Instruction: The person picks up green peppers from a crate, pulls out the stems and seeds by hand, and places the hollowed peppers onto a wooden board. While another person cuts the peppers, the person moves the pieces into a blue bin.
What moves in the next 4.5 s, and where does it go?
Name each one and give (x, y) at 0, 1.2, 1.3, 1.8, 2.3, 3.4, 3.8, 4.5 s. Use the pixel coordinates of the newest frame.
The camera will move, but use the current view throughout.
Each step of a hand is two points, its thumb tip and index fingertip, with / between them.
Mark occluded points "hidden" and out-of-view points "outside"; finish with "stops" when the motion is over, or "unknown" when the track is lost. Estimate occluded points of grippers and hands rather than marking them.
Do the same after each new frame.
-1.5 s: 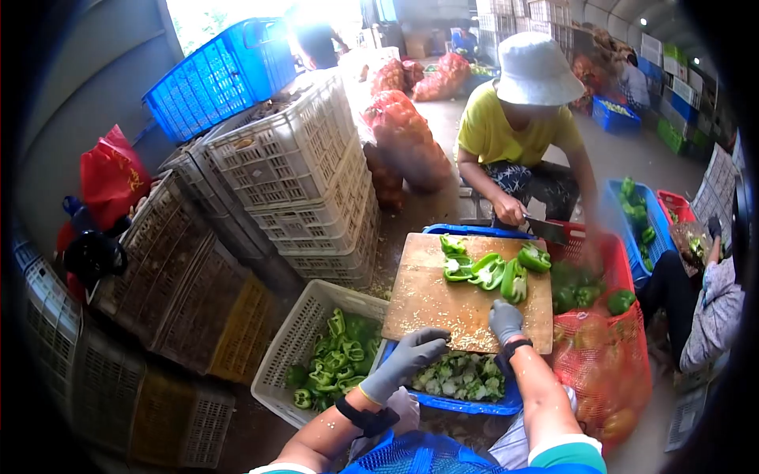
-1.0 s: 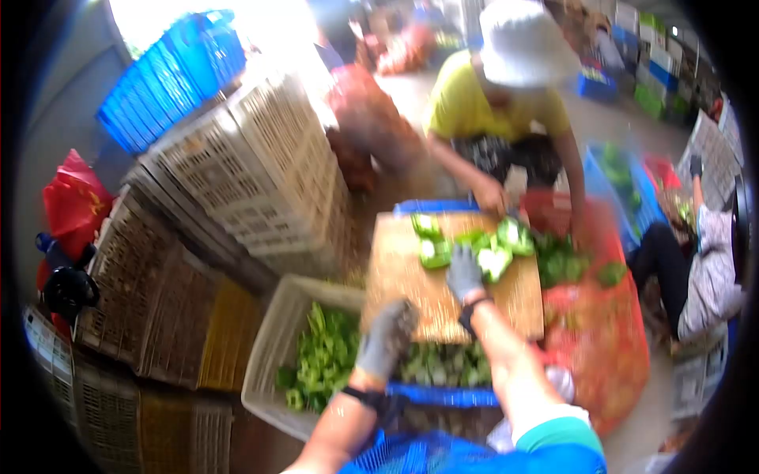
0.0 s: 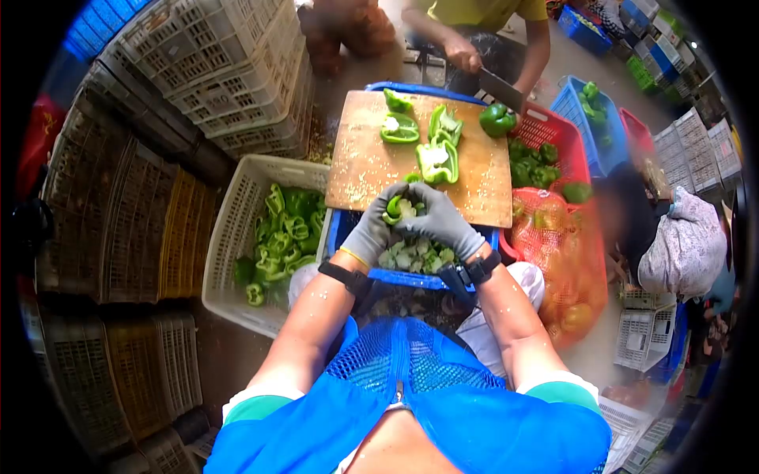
green pepper half: (438, 161) (398, 204) (397, 211) (314, 175) (274, 226) hidden hidden hidden
green pepper half: (400, 128) (400, 128) (400, 128) (400, 128) (371, 137) hidden hidden hidden
green pepper half: (445, 124) (445, 124) (445, 124) (445, 124) (445, 124) (445, 124) (417, 137) (379, 198)
left hand: (401, 183)/(411, 184) (384, 188)/(407, 188) (385, 185)/(411, 190) (339, 184)/(298, 153) (347, 153)/(335, 148) (293, 168)/(257, 154) (366, 174)/(345, 161) (354, 192)/(350, 169)
right hand: (399, 226)/(400, 195) (396, 221)/(400, 190) (395, 224)/(400, 192) (394, 236)/(407, 218) (354, 143)/(364, 132) (404, 195)/(396, 176) (400, 132)/(393, 120) (433, 190)/(435, 182)

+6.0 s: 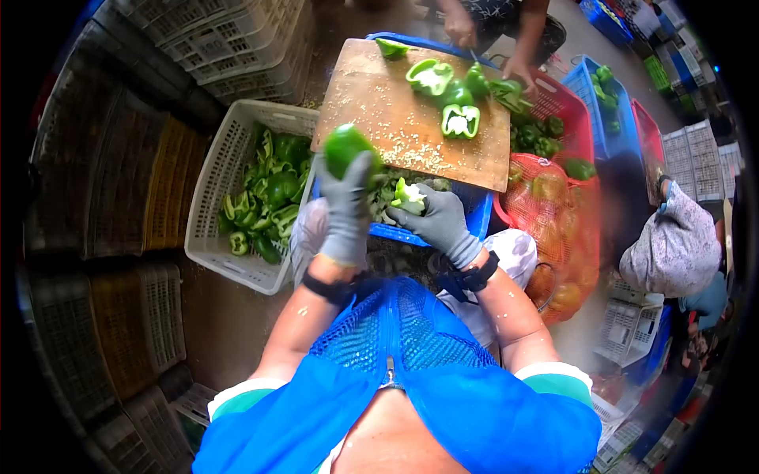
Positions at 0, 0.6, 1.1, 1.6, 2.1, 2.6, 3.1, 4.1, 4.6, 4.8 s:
green pepper half: (460, 120) (434, 137) (271, 135) hidden hidden hidden hidden hidden hidden hidden
green pepper half: (429, 77) (429, 77) (429, 77) (399, 78) (342, 146) hidden hidden hidden hidden hidden
green pepper half: (457, 95) (457, 95) (457, 95) (457, 95) (457, 95) (429, 92) (414, 157) (399, 132) hidden hidden
green pepper half: hidden hidden hidden hidden hidden (455, 78) (455, 78) (455, 78) (367, 110) (260, 173)
left hand: (362, 155)/(330, 143) (380, 169)/(371, 152) (291, 123)/(276, 113) (297, 136)/(298, 126) (322, 132)/(334, 124) (265, 162)/(260, 148) (388, 152)/(393, 145) (400, 218)/(390, 192) (411, 229)/(404, 212) (419, 234)/(416, 215)
right hand: (395, 216)/(406, 199) (430, 153)/(433, 141) (401, 197)/(415, 180) (392, 104)/(394, 88) (360, 187)/(374, 156) (414, 107)/(432, 88) (412, 186)/(411, 147) (426, 122)/(413, 111) (357, 114)/(360, 103) (305, 143)/(290, 124)

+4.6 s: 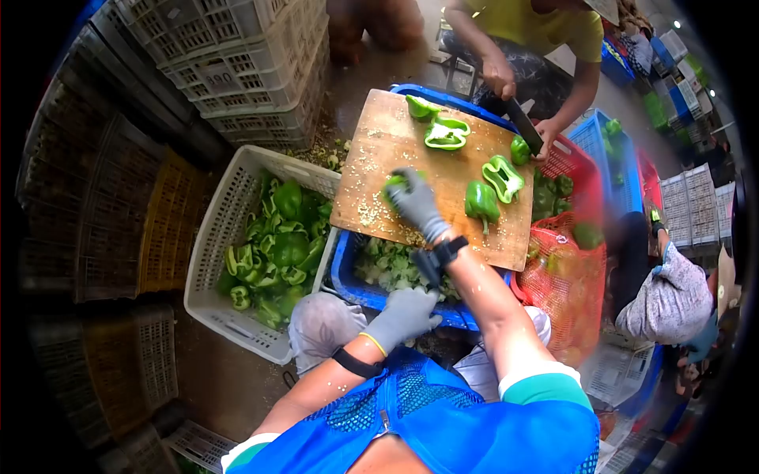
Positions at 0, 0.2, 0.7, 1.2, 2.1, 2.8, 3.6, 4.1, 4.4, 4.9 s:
green pepper half: (480, 201) (480, 201) (480, 201) (480, 201) (457, 265) hidden hidden hidden hidden hidden
green pepper half: (446, 133) (446, 133) (419, 166) (385, 258) hidden hidden hidden hidden hidden hidden
green pepper half: (397, 186) (289, 276) hidden hidden hidden hidden hidden hidden hidden hidden
green pepper half: (503, 178) (503, 178) (503, 178) (503, 178) (503, 178) (461, 181) (317, 253) hidden hidden hidden
small green pepper half: hidden hidden (471, 151) (471, 151) (471, 151) (471, 151) (471, 151) (439, 157) (431, 274) (418, 268)
left hand: (438, 320)/(430, 300) (445, 325)/(442, 304) (412, 246)/(404, 237) (391, 255)/(366, 222) (456, 296)/(451, 279) (440, 287)/(429, 255) (323, 265)/(309, 236) (381, 246)/(382, 224) (416, 232)/(437, 236) (414, 248)/(425, 244)
right hand: (387, 191)/(390, 177) (341, 241)/(320, 211) (413, 183)/(420, 162) (431, 296)/(439, 277) (466, 259)/(461, 245) (471, 185)/(482, 167) (453, 229)/(447, 228) (430, 170)/(441, 149) (429, 286)/(425, 246) (404, 292)/(420, 277)

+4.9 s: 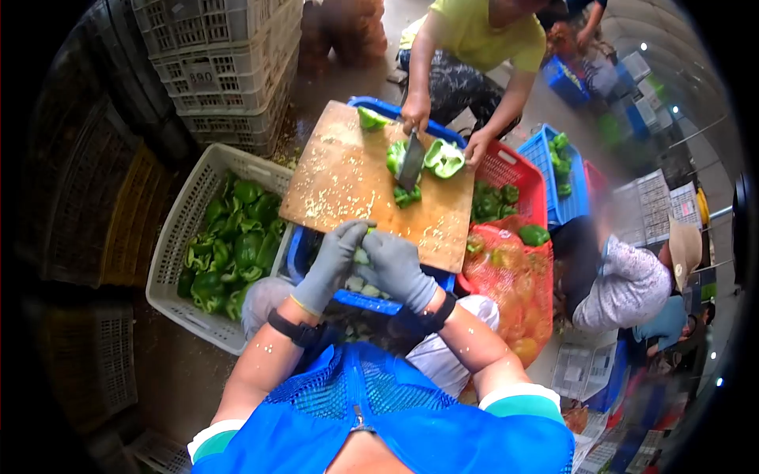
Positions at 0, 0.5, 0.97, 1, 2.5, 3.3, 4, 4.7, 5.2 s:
small green pepper half: (366, 237) (286, 202) hidden hidden hidden hidden hidden hidden hidden
small green pepper half: (407, 196) (407, 196) (383, 203) (381, 208) hidden hidden hidden hidden hidden
green pepper half: (400, 158) (400, 158) (400, 158) (400, 158) (401, 153) (330, 209) hidden hidden hidden
green pepper half: (444, 158) (444, 158) (444, 158) (444, 158) (444, 158) (444, 158) (371, 226) (357, 254) (231, 212)
left hand: (364, 225)/(373, 223) (306, 207)/(290, 185) (357, 217)/(355, 212) (359, 217)/(359, 214) (380, 241)/(367, 234) (346, 220)/(315, 187) (354, 211)/(359, 222) (370, 226)/(369, 212) (251, 214)/(219, 186)
right hand: (355, 265)/(369, 249) (373, 264)/(382, 253) (379, 215)/(381, 202) (378, 219)/(378, 206) (373, 157)/(389, 148) (365, 261)/(380, 254) (379, 237)/(381, 216) (357, 275)/(369, 249) (393, 257)/(394, 244)

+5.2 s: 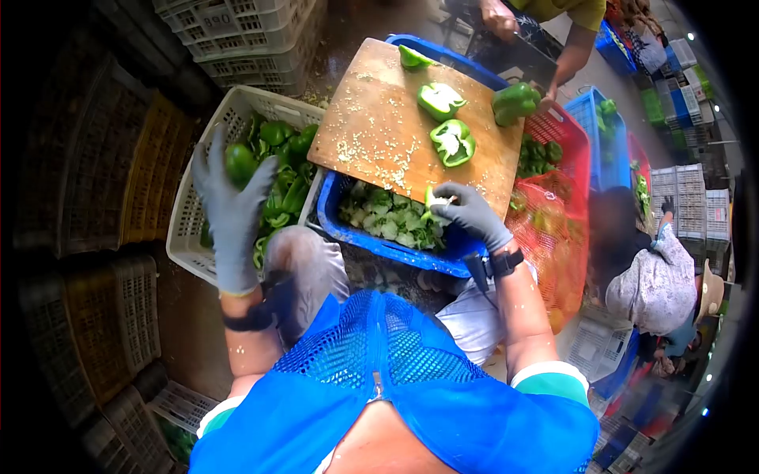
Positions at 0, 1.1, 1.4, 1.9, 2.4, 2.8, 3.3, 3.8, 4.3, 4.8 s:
green pepper half: (452, 142) (302, 161) hidden hidden hidden hidden hidden hidden hidden hidden
green pepper half: (441, 101) (441, 101) (441, 101) (408, 91) (374, 184) (396, 225) (418, 267) (357, 182) hidden hidden
long green pepper half: hidden (452, 118) (453, 122) (240, 189) (240, 189) (240, 189) (240, 189) hidden hidden hidden
long green pepper half: hidden (509, 140) (509, 140) (509, 140) (509, 140) (509, 140) (509, 140) (509, 140) (492, 142) (426, 219)
left hand: (272, 161)/(234, 131) (332, 163)/(299, 133) (389, 198)/(377, 174) (409, 229)/(398, 216) (382, 159)/(372, 158) (409, 188)/(414, 177) (433, 219)/(446, 207) (356, 175)/(328, 136) (423, 191)/(415, 162) (415, 184)/(433, 190)
right hand: (434, 211)/(436, 195) (423, 197)/(431, 187) (428, 144)/(434, 134) (419, 106)/(412, 88) (389, 184)/(389, 171) (398, 223)/(395, 210) (418, 258)/(407, 243) (432, 226)/(444, 219) (470, 156)/(478, 142) (430, 253)/(416, 216)

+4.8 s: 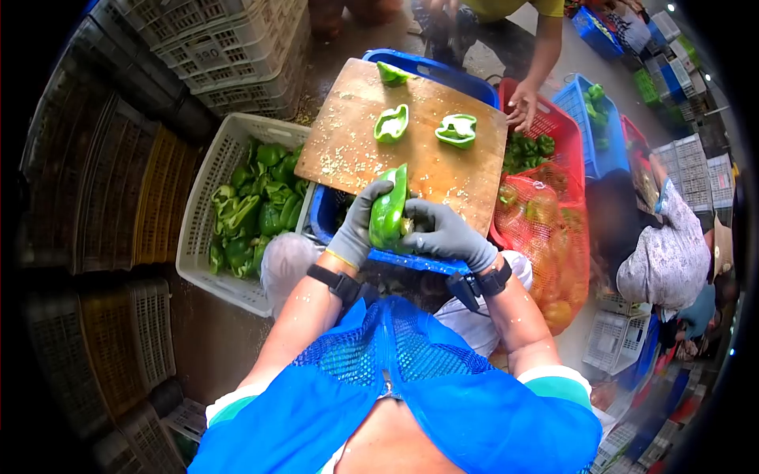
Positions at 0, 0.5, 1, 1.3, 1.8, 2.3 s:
long green pepper half: (389, 209) (334, 185) hidden hidden hidden hidden
green pepper half: (391, 123) (391, 123) (391, 113) (381, 150) (304, 142) hidden
left hand: (389, 184)/(408, 188) (334, 171)/(308, 146) (327, 169)/(313, 143) (359, 155)/(358, 155) (323, 169)/(299, 137) (374, 177)/(366, 162)
right hand: (404, 244)/(390, 211) (397, 221)/(413, 218) (401, 128)/(401, 113) (386, 171)/(387, 161) (401, 207)/(409, 198) (452, 120)/(464, 109)

